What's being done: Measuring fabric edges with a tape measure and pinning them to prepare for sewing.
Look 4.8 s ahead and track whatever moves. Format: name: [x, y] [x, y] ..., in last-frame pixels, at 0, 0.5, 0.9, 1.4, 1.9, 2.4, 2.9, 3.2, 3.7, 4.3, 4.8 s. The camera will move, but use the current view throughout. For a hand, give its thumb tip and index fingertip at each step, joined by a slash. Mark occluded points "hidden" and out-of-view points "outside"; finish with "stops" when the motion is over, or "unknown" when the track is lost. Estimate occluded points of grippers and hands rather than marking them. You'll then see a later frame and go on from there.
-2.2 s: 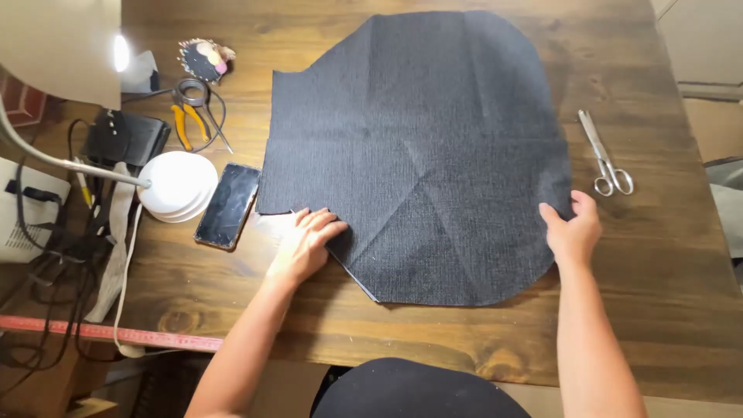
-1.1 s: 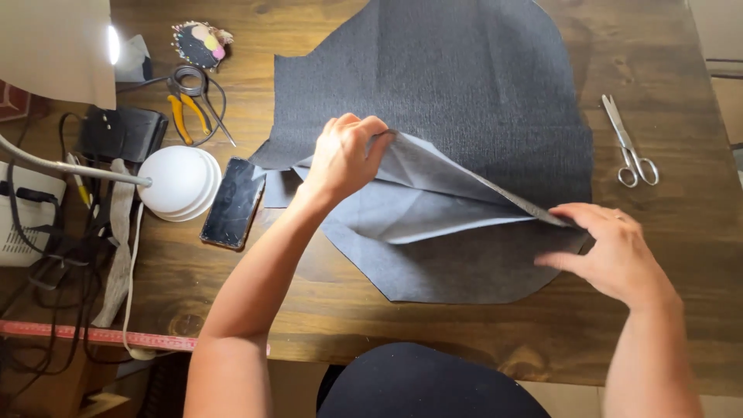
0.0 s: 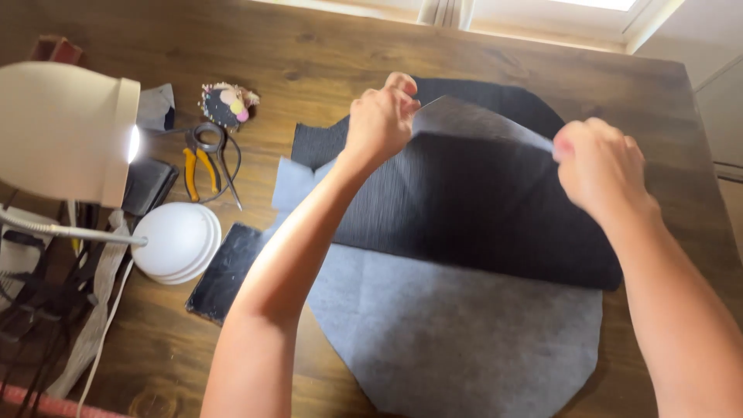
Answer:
black fabric panel with creased grey backing: [464, 203] [455, 162] [468, 187] [454, 186] [440, 205] [437, 201] [479, 150] [448, 201] [430, 181] [439, 187] [452, 169]
black fabric panel with grey backing: [459, 325] [459, 325] [459, 325] [459, 325] [459, 325] [459, 325] [459, 325] [459, 325] [458, 376] [460, 388] outside
left hand: [413, 106]/[413, 101] [432, 284]/[415, 230] [483, 203]/[477, 142] [470, 245]/[466, 248] [464, 361]/[460, 362] [471, 294]/[466, 295] [347, 161]/[365, 144] [346, 309]/[341, 315] [402, 397]/[422, 398] [386, 375]/[382, 376] outside
right hand: [583, 157]/[558, 156] [534, 68]/[534, 71] [567, 180]/[560, 176] [562, 121]/[553, 127] [517, 61]/[521, 44] [519, 347]/[472, 266] unknown

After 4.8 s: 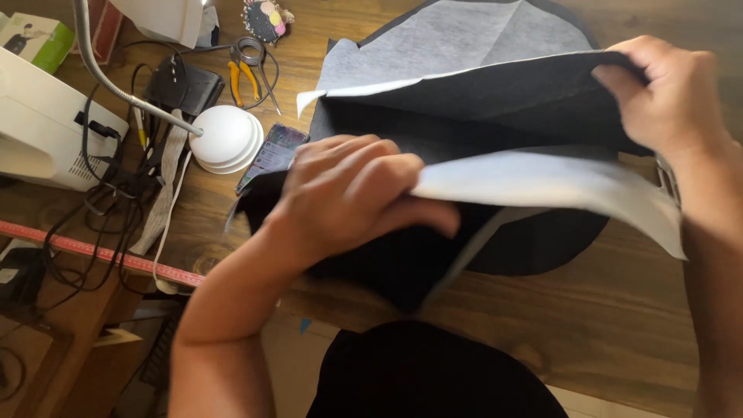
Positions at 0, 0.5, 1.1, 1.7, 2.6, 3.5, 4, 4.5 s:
black fabric panel with creased grey backing: [476, 81] [462, 134] [563, 86] [563, 86] [563, 86] hidden hidden hidden
black fabric panel with grey backing: [441, 221] [268, 367] [211, 142] [414, 146] [458, 182] [472, 154] [441, 108] [469, 110]
left hand: [458, 219]/[406, 180] [425, 158]/[381, 134] outside outside [367, 141]/[334, 105] [354, 99]/[333, 103] [345, 85]/[332, 78] [611, 167]/[615, 142]
right hand: [593, 71]/[601, 61] [503, 282]/[493, 262] [401, 241]/[439, 178] [601, 209]/[595, 206] [617, 133]/[618, 154] [611, 102]/[632, 108] [518, 179]/[555, 149] outside

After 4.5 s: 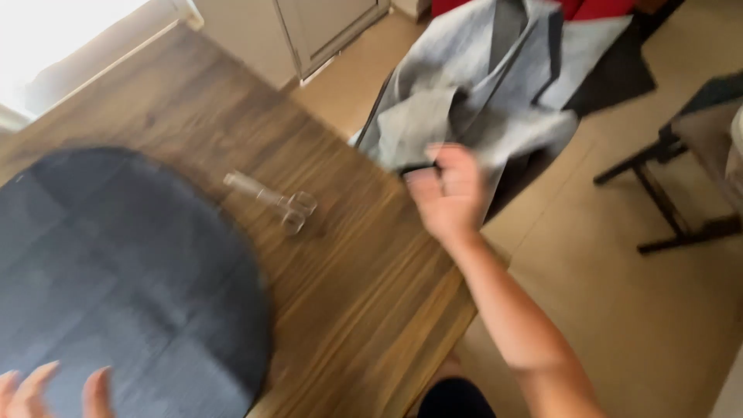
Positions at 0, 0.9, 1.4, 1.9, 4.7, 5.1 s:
hemmed grey and black cover with drawstrings: [424, 64] [424, 64] [444, 73] [439, 132] [198, 357] [257, 367]
crumpled grey and black fabric offcut: [534, 93] [534, 93] [525, 112] hidden hidden hidden
left hand: [185, 318]/[151, 313] [519, 172]/[481, 130] [486, 119]/[439, 110] [432, 125]/[428, 129] outside outside
right hand: [425, 182]/[432, 166] [542, 116]/[558, 97] [534, 114]/[552, 98] [455, 171]/[442, 152] unknown

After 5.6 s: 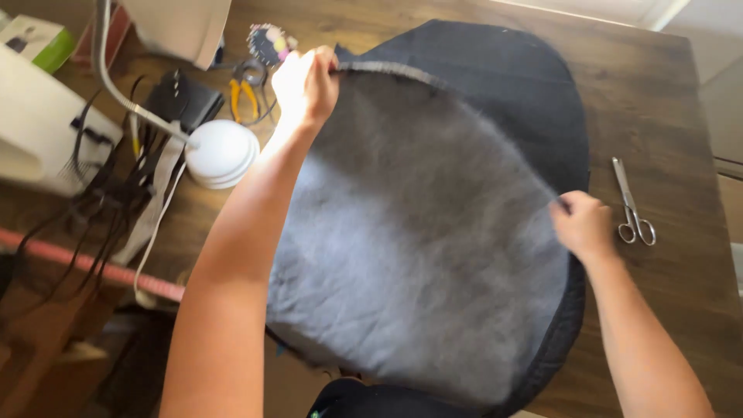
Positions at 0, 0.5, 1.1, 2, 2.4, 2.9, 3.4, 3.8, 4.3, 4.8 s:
hemmed grey and black cover with drawstrings: [418, 238] [470, 226] [458, 191] [443, 179] stops
left hand: [331, 75]/[333, 70] [400, 161]/[386, 125] [396, 107]/[389, 95] [397, 95]/[395, 95] [396, 93]/[394, 95] [396, 94]/[393, 94] [396, 95]/[393, 94] [399, 94]/[400, 83] [398, 91]/[383, 67] [394, 74]/[398, 75]
right hand: [555, 201]/[559, 202] [605, 225]/[623, 206] [418, 107]/[415, 89] [418, 96]/[415, 79] [422, 96]/[423, 89] stops

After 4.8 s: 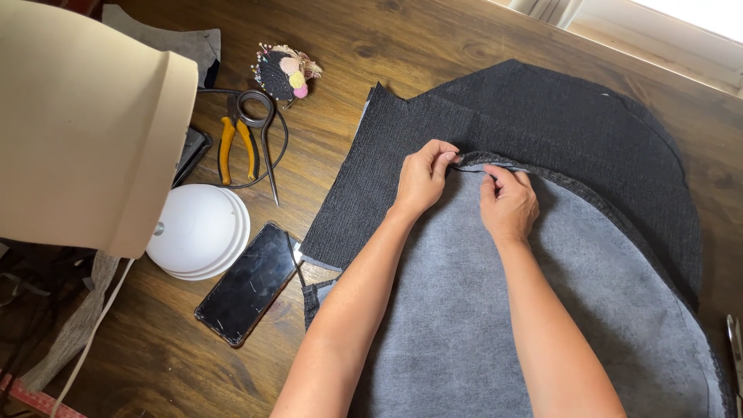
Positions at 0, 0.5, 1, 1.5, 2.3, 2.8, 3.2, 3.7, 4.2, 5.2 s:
hemmed grey and black cover with drawstrings: [493, 313] [494, 316] [495, 317] [520, 344] [528, 402] outside outside outside outside outside
left hand: [452, 150]/[458, 151] [429, 148]/[435, 133] [459, 184]/[458, 169] [467, 184]/[464, 170] outside outside outside outside outside outside
right hand: [488, 178]/[487, 169] [489, 178]/[487, 168] [502, 178]/[506, 163] [641, 276]/[647, 252] outside outside outside outside outside outside

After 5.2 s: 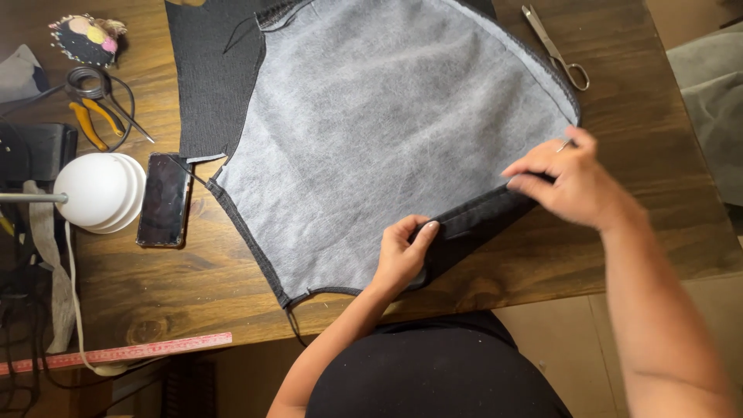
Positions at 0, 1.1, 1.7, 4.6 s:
hemmed grey and black cover with drawstrings: [389, 139] [385, 153] [385, 161] [423, 128]
left hand: [434, 224]/[436, 229] [480, 312]/[490, 296] [473, 310]/[488, 296] [381, 293]/[358, 236]
right hand: [513, 187]/[507, 179] [547, 120]/[566, 102] [541, 83]/[545, 86] [537, 100]/[549, 89]

